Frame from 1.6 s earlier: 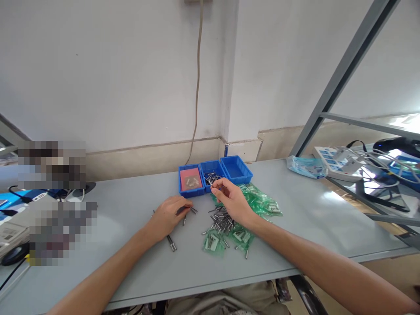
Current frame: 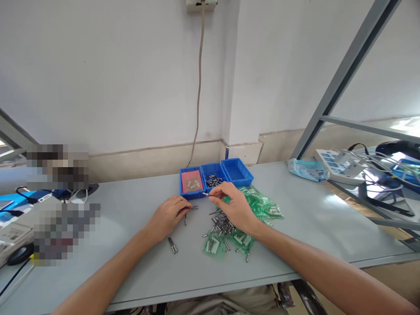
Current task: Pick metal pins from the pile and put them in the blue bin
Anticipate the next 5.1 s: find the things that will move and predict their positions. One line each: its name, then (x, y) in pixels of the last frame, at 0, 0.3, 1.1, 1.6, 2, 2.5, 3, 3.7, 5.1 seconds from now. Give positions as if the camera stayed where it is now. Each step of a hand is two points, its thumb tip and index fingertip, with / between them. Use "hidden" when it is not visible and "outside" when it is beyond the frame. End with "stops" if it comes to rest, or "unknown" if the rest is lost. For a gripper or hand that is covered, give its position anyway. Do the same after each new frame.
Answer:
small metal pin: (206, 194) (207, 195) (199, 210) (198, 210) (196, 211) (197, 209) (198, 211) (202, 203) (206, 191)
left hand: (188, 208)/(192, 209) (188, 207)/(193, 208) (191, 210)/(193, 210) (193, 211)/(193, 212) (192, 210)/(192, 212) (192, 207)/(192, 211) (194, 210)/(195, 213) (196, 219)/(194, 216) (196, 226)/(206, 216)
right hand: (211, 196)/(210, 196) (210, 198)/(212, 198) (205, 211)/(201, 211) (205, 216)/(197, 217) (206, 214)/(199, 218) (205, 213)/(198, 217) (207, 211)/(202, 212) (212, 200)/(205, 203) (214, 192)/(209, 194)

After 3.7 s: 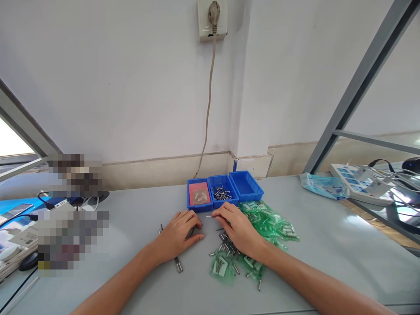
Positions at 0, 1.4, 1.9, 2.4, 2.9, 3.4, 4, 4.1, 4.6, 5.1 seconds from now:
small metal pin: (209, 217) (214, 205) (221, 200) stops
left hand: (203, 235)/(201, 231) (204, 243)/(214, 231) (206, 237)/(213, 231) stops
right hand: (220, 215)/(213, 218) (223, 206)/(217, 208) (224, 201)/(221, 202) (225, 200)/(222, 202) (223, 201)/(223, 202) stops

